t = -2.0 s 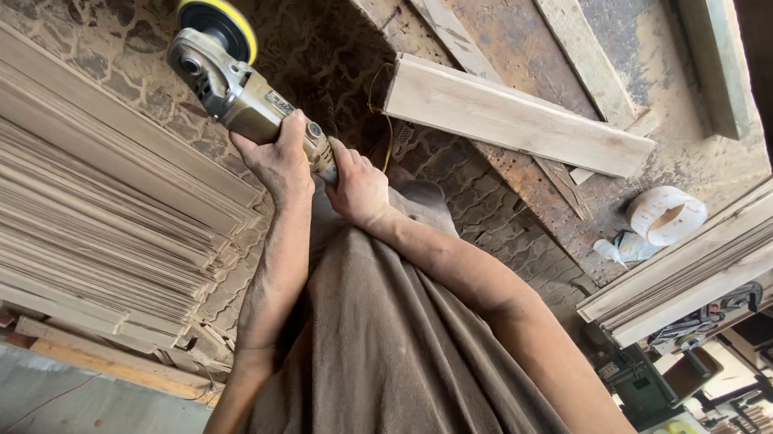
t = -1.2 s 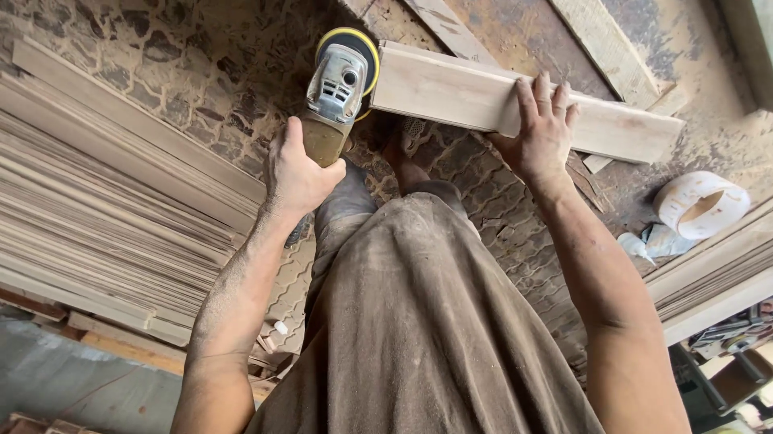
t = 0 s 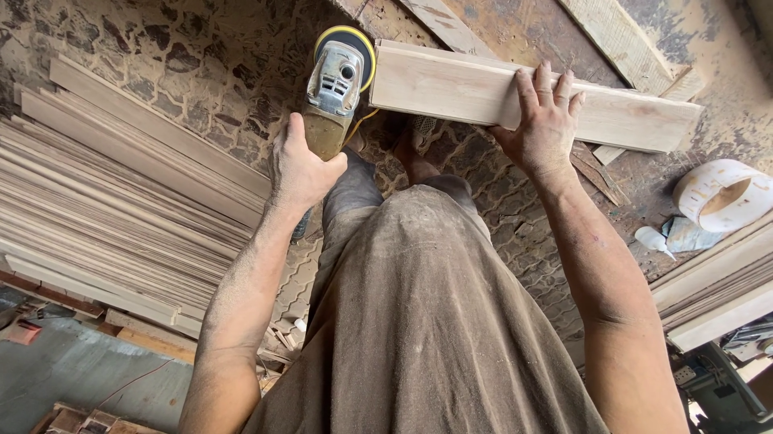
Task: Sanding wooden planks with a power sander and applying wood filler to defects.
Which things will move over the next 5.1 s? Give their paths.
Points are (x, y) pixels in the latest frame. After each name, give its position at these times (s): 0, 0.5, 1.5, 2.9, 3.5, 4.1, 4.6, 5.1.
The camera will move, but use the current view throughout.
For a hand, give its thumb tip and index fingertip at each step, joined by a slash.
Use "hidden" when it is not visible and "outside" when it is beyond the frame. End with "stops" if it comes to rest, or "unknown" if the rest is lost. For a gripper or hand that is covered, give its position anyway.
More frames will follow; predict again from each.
angle sander with yellow-rimmed disc: (331, 104) (328, 108) (23, 135) hidden (310, 209) (128, 214) outside outside
pale wooden plank: (534, 99) (537, 91) outside hidden hidden hidden hidden hidden
pale wooden plank with a knot: hidden hidden hidden (705, 267) (614, 171) outside outside outside
left hand: (337, 155)/(305, 119) (337, 157)/(307, 122) (162, 149)/(155, 151) unknown
right hand: (493, 132)/(525, 70) (496, 128)/(529, 65) outside (582, 274)/(630, 290) (527, 279)/(594, 257) (466, 121)/(497, 59) (462, 122)/(488, 101) (228, 62)/(240, 50)

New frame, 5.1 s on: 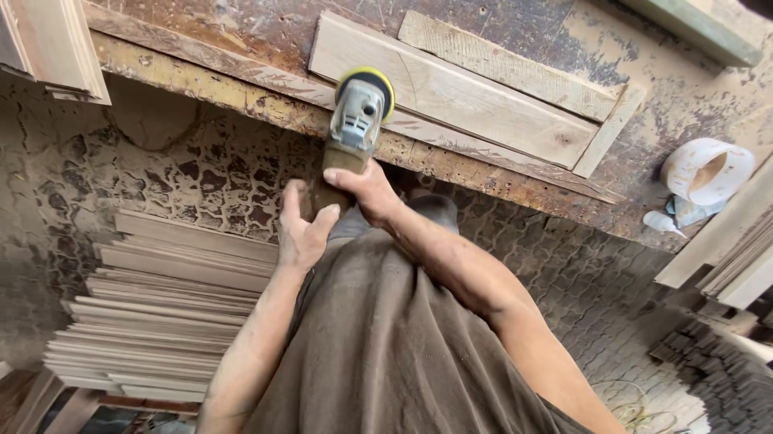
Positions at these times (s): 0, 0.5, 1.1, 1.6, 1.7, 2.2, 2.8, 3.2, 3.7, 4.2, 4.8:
angle sander with yellow-rimmed disc: (348, 147) (386, 122) (269, 162) (137, 33) (138, 26) outside (228, 45) (281, 78) stops
small white glue bottle: (659, 222) (659, 222) (659, 222) (659, 222) (659, 222) (659, 222) (627, 185) (713, 218) (644, 226) (613, 205) (579, 182)
left hand: (331, 206)/(314, 186) (382, 200)/(367, 203) (247, 151)/(290, 126) (180, 66)/(152, 32) (179, 64)/(143, 32) (184, 59)/(143, 26) (543, 190)/(550, 149) (637, 213)/(636, 199) (630, 235)/(618, 223) (607, 222)/(576, 228) (562, 191)/(547, 182)
right hand: (326, 172)/(326, 159) (388, 147)/(383, 127) (304, 199)/(303, 134) (288, 162)/(306, 141) (347, 171)/(362, 156) (497, 202)/(501, 203) (584, 178)/(591, 174) (680, 221)/(692, 203) (661, 239)/(663, 234) (713, 240)/(715, 243) (602, 250)/(595, 250)

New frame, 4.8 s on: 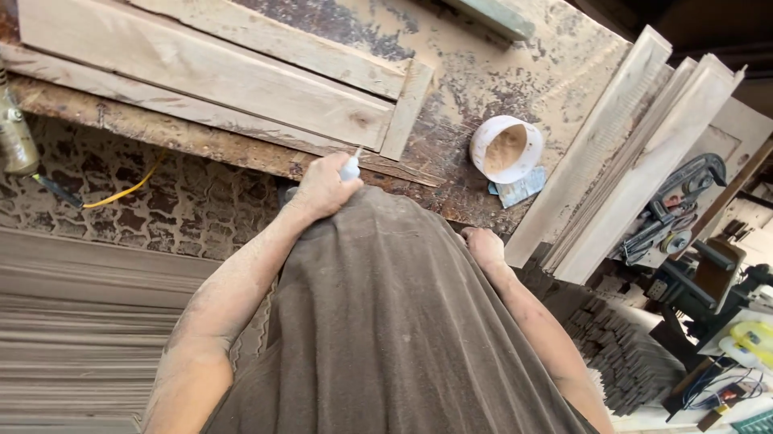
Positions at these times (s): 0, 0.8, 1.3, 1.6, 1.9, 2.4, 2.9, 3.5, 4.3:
small white glue bottle: (350, 169) (342, 138) (332, 140) (329, 144) (344, 133) (327, 132) (309, 126) (313, 136) (179, 84)
folded blue sandpaper: (519, 188) (519, 188) (519, 188) (519, 188) (519, 188) (519, 188) (519, 188) (470, 181) (336, 162)
left hand: (357, 180)/(347, 173) (353, 143)/(344, 147) (345, 144)/(336, 151) (341, 149)/(330, 160) (350, 141)/(344, 147) (338, 137)/(326, 148) (326, 137)/(319, 136) (323, 146)/(325, 135) (192, 94)/(193, 92)
right hand: (463, 234)/(461, 234) (491, 150)/(497, 147) (452, 139)/(455, 145) (372, 113)/(377, 117) (390, 119)/(395, 120) (368, 111)/(369, 107) (495, 169)/(528, 155) (484, 181)/(475, 172) (331, 155)/(340, 135)

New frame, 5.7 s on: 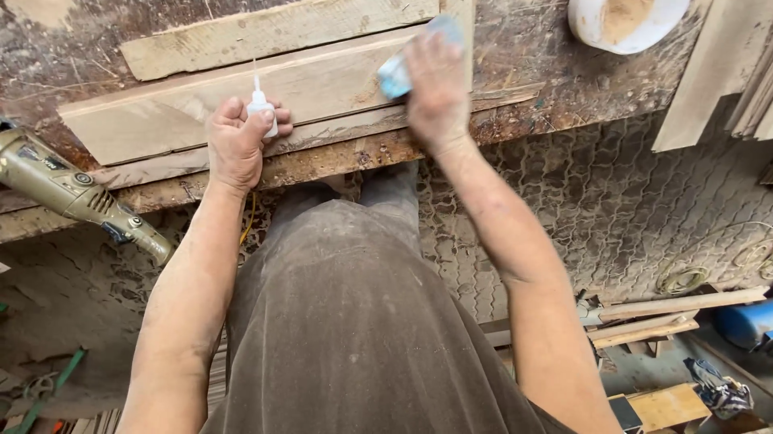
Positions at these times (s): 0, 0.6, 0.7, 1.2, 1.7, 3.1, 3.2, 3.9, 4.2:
small white glue bottle: (261, 111) (305, 118) (337, 121) (400, 99) (391, 101) (205, 162) (185, 196) (140, 212) (106, 219)
folded blue sandpaper: (417, 58) (425, 66) (484, 50) (549, 49) (546, 50) (326, 155) (312, 159) (441, 97) (421, 102)
left hand: (271, 110)/(271, 103) (318, 125)/(317, 119) (348, 128)/(345, 122) (403, 103)/(398, 114) (398, 107)/(389, 121) (206, 164)/(209, 149) (186, 191)/(193, 184) (143, 209)/(149, 222) (105, 212)/(113, 212)
right hand: (429, 81)/(409, 50) (424, 88)/(399, 66) (471, 74)/(458, 51) (525, 70)/(526, 40) (524, 73)/(533, 37) (330, 181)/(300, 177) (311, 190)/(286, 183) (405, 129)/(411, 98) (371, 130)/(386, 96)

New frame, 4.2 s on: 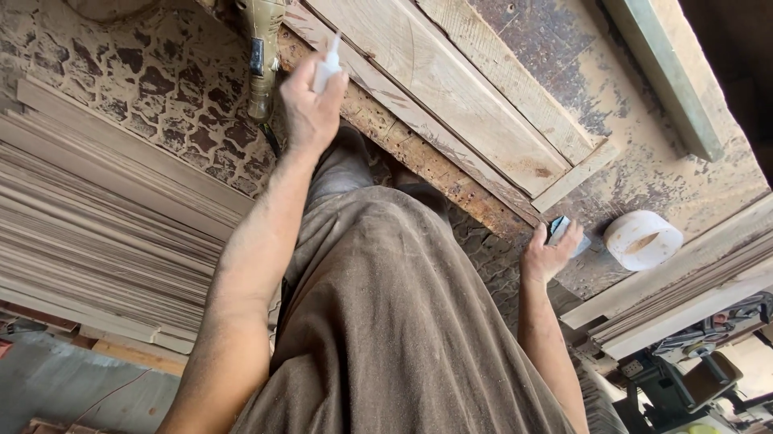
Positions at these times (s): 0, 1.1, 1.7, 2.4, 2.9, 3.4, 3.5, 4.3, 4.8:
pale wooden plank with a knot: (444, 78) (459, 67) (482, 84) (550, 81) (585, 166) (570, 167) (583, 178) (501, 111) (541, 132)
small white glue bottle: (326, 70) outside (384, 12) (613, 143) (711, 215) (545, 153) (538, 155) (546, 184) (598, 217)
folded blue sandpaper: (566, 235) (581, 271) stops
left hand: (343, 69)/(336, 72) outside (387, 5)/(371, 13) (635, 129)/(622, 117) (726, 218)/(715, 211) (547, 170)/(552, 147) (537, 171)/(546, 147) (545, 196)/(545, 179) (598, 225)/(598, 214)
right hand: (542, 226)/(574, 222) (466, 123)/(510, 65) (493, 108)/(496, 85) (563, 167)/(646, 99) (647, 195)/(637, 195) (655, 180)/(612, 192) (670, 191)/(628, 196) (557, 229)/(613, 222) (587, 248)/(606, 233)

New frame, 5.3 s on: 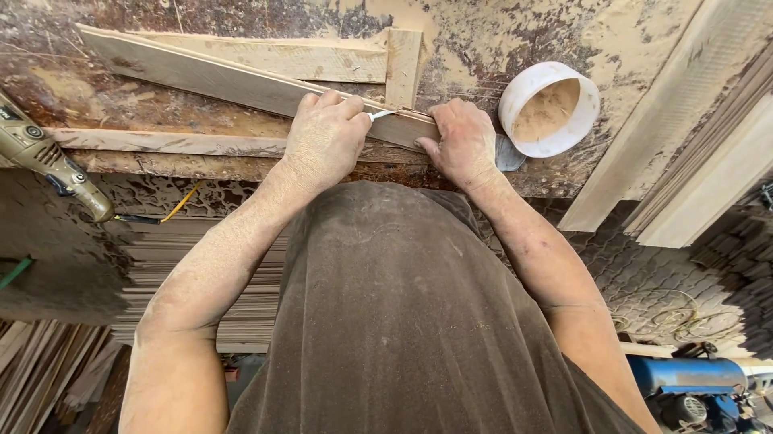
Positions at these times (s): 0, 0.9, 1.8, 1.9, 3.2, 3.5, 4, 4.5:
pale wooden plank with a knot: (263, 90) (261, 85) (245, 87) (247, 92) (281, 94) stops
small white glue bottle: (367, 119) (331, 116) (329, 116) (334, 117) (388, 124) stops
left hand: (361, 131)/(356, 131) (343, 123)/(336, 100) (342, 126)/(335, 103) (344, 126)/(337, 105) (389, 138)/(384, 126) (389, 137)/(383, 127) (392, 138)/(385, 129) (391, 138)/(384, 134)
right hand: (420, 145)/(434, 116) (483, 137)/(494, 124) (403, 100)/(412, 100) (400, 98)/(408, 96) (433, 173)/(447, 122) (434, 171)/(444, 121) (431, 172)/(443, 122) (530, 132)/(535, 126)

